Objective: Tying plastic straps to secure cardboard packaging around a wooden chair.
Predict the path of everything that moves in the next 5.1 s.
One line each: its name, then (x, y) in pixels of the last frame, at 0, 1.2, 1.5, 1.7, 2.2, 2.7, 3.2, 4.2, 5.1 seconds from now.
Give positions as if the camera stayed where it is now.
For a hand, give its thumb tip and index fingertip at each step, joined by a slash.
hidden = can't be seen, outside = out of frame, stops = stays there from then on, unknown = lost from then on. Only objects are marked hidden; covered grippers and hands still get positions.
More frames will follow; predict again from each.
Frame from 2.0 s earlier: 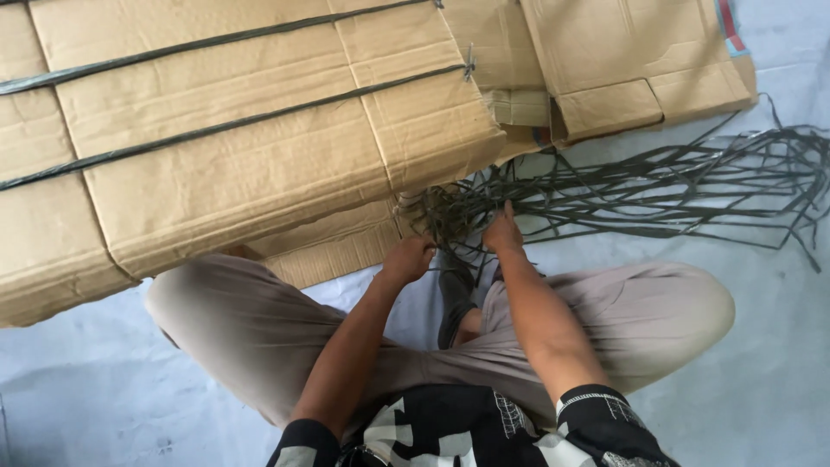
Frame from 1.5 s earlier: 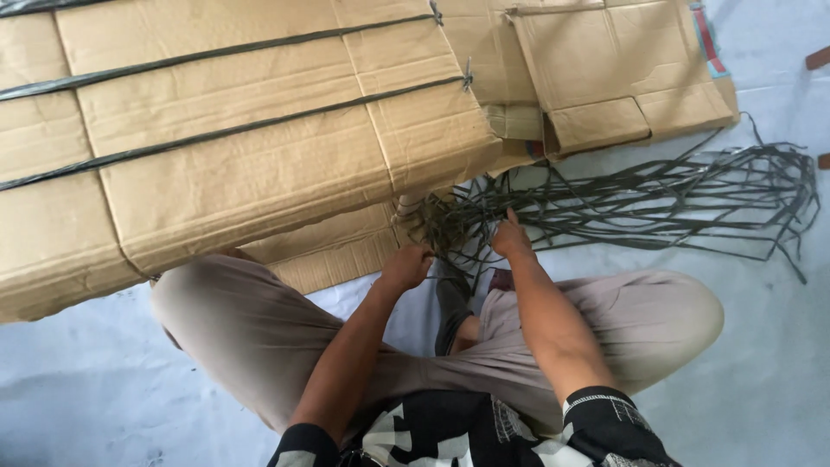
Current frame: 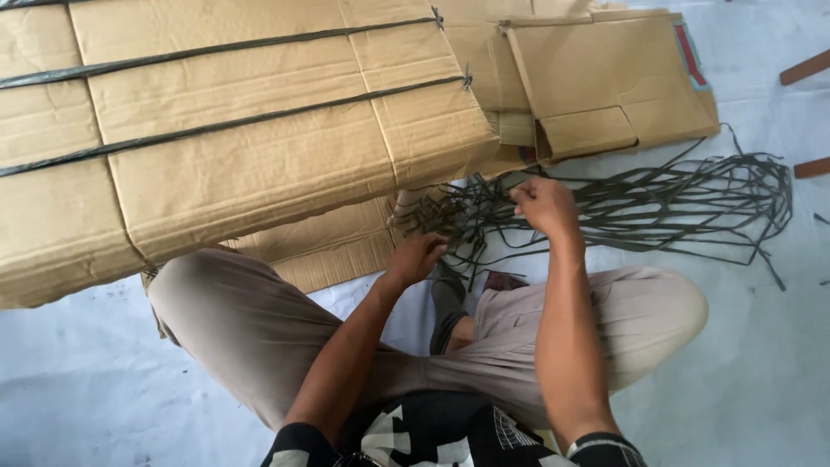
dark plastic strap: (480, 221) (271, 278) (236, 247) (217, 244) (228, 242) (241, 239) (255, 237) (294, 231) (252, 237)
left hand: (445, 246)/(446, 242) (234, 267)/(247, 264) (118, 299)/(114, 286) (81, 262)/(72, 260) (56, 233)/(57, 224) (76, 248)/(79, 230) (108, 307)/(156, 301) (348, 234)/(358, 241) (288, 218)/(321, 228)
right hand: (516, 195)/(516, 197) (304, 291)/(304, 287) (265, 264)/(258, 261) (214, 248)/(227, 255) (213, 222)/(231, 228) (187, 238)/(215, 259) (310, 246)/(310, 242) (364, 242)/(350, 230) (395, 220)/(396, 228)

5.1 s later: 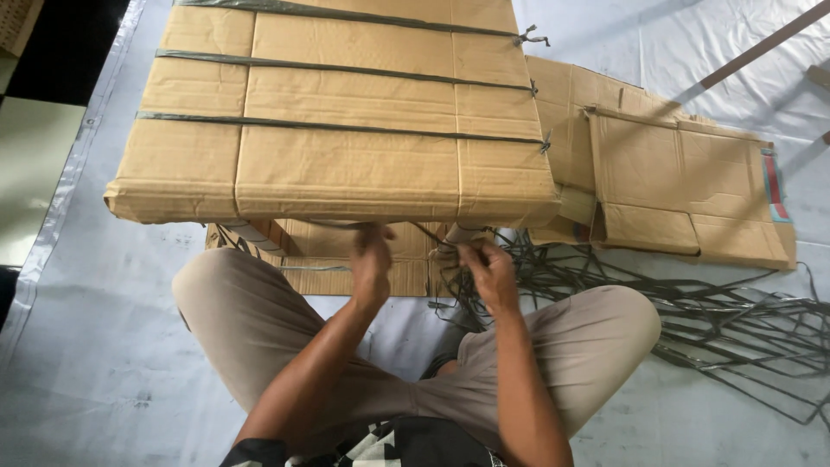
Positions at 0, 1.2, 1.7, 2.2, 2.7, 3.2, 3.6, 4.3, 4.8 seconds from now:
dark plastic strap: (331, 227) (341, 252) (572, 180) (546, 137) (106, 165) outside outside outside outside
left hand: (368, 218)/(393, 235) (439, 227)/(445, 221) (350, 225)/(361, 228) (183, 258)/(185, 257) (48, 108)/(59, 107) outside outside (520, 2)/outside outside
right hand: (460, 247)/(458, 255) (518, 206)/(528, 196) (552, 172)/(552, 171) (567, 120)/(558, 123) (538, 119)/(532, 125) (604, 59)/(598, 61) (582, 31)/(579, 32) (570, 19)/(564, 23) outside

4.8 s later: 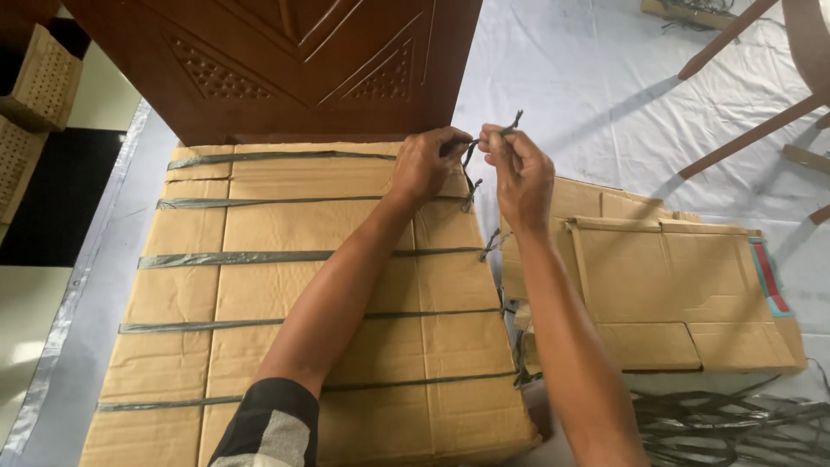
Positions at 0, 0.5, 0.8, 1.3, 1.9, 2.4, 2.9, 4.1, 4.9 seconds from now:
dark plastic strap: (318, 154) (313, 158) (314, 157) (313, 164) (319, 161) (312, 160) (312, 159) (312, 163) (311, 171)
left hand: (463, 152)/(472, 142) (467, 171)/(474, 159) (472, 161)/(473, 158) (470, 155)/(463, 150) (467, 161)/(462, 154) (463, 158)/(461, 156) (468, 149)/(460, 147) (446, 162)/(457, 152) (455, 147)/(454, 161)
right hand: (492, 136)/(484, 134) (495, 121)/(484, 117) (488, 142)/(489, 120) (473, 167)/(472, 157) (494, 161)/(491, 158) (470, 166)/(465, 150) (467, 158)/(469, 154) (462, 158)/(453, 172) (468, 158)/(465, 160)

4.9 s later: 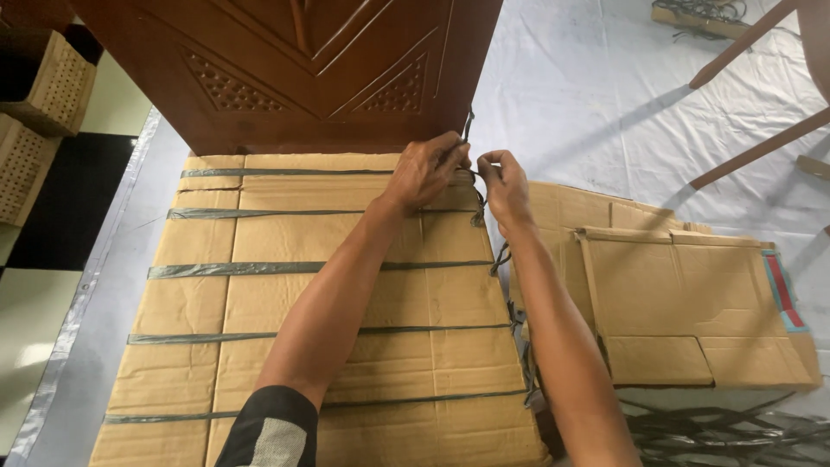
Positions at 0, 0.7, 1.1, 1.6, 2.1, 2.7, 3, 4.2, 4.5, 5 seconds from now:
left hand: (469, 148)/(467, 162) (479, 149)/(480, 157) (468, 135)/(470, 153) (474, 138)/(478, 160) (480, 157)/(489, 151) (473, 167)/(476, 161) (473, 167)/(476, 160) (473, 168)/(477, 160) (477, 162)/(472, 159) (468, 151)/(462, 150)
right hand: (481, 159)/(478, 160) (473, 165)/(474, 169) (476, 163)/(475, 172) (482, 161)/(473, 161) (480, 162)/(474, 169) (488, 161)/(497, 166) (487, 166)/(484, 165) (486, 161)/(481, 160) (489, 159)/(484, 165) (487, 173)/(485, 184)

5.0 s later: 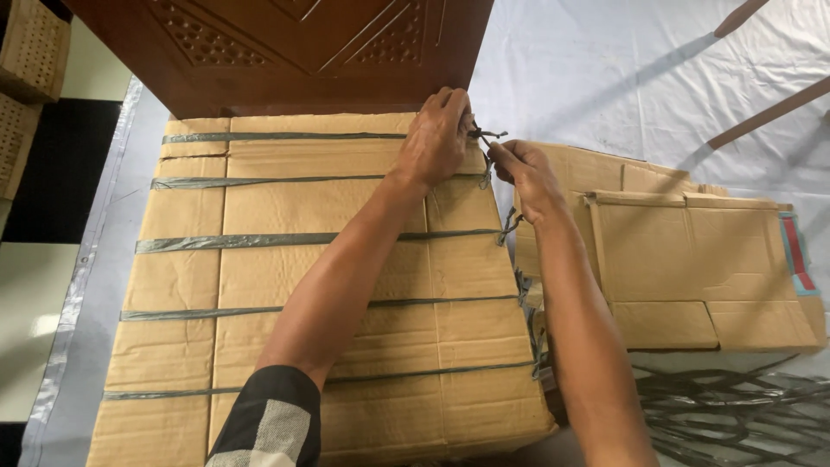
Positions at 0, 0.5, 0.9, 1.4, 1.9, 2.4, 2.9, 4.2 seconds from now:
dark plastic strap: (314, 135) (314, 132) (313, 130) (322, 126) (329, 135) (320, 114) stops
left hand: (470, 119)/(464, 117) (463, 108)/(460, 111) (480, 131)/(476, 128) (485, 127)/(478, 125) (494, 122)/(490, 113) (535, 157)/(545, 149) (555, 465)/(557, 453) (478, 421)/(482, 409)
right hand: (490, 143)/(489, 154) (492, 158)/(484, 163) (503, 160)/(498, 157) (520, 171)/(513, 168) (545, 198)/(539, 197) (563, 260)/(562, 249) (577, 356)/(576, 324) (533, 379)/(533, 366)

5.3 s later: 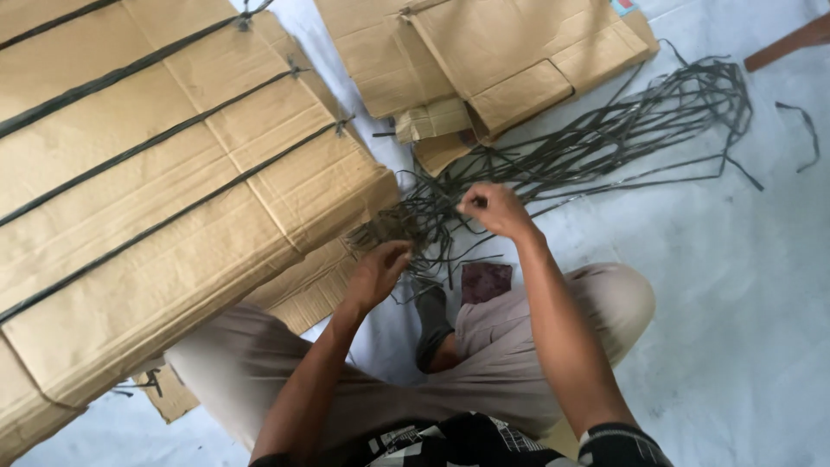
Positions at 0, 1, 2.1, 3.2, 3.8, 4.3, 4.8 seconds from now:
dark plastic strap: (438, 227) (278, 286) outside (128, 314) (132, 306) (137, 317) (134, 325)
left hand: (407, 253)/(410, 243) (132, 391)/(149, 370) (111, 278)/(124, 272) (290, 230)/(304, 225) (351, 185)/(354, 184) (364, 197)/(363, 194) (367, 194)/(366, 193)
right hand: (463, 210)/(465, 206) (405, 215)/(448, 209) (434, 164)/(421, 141) (382, 182)/(383, 186) (401, 160)/(396, 166) (414, 187)/(393, 172) (399, 186)/(394, 178)

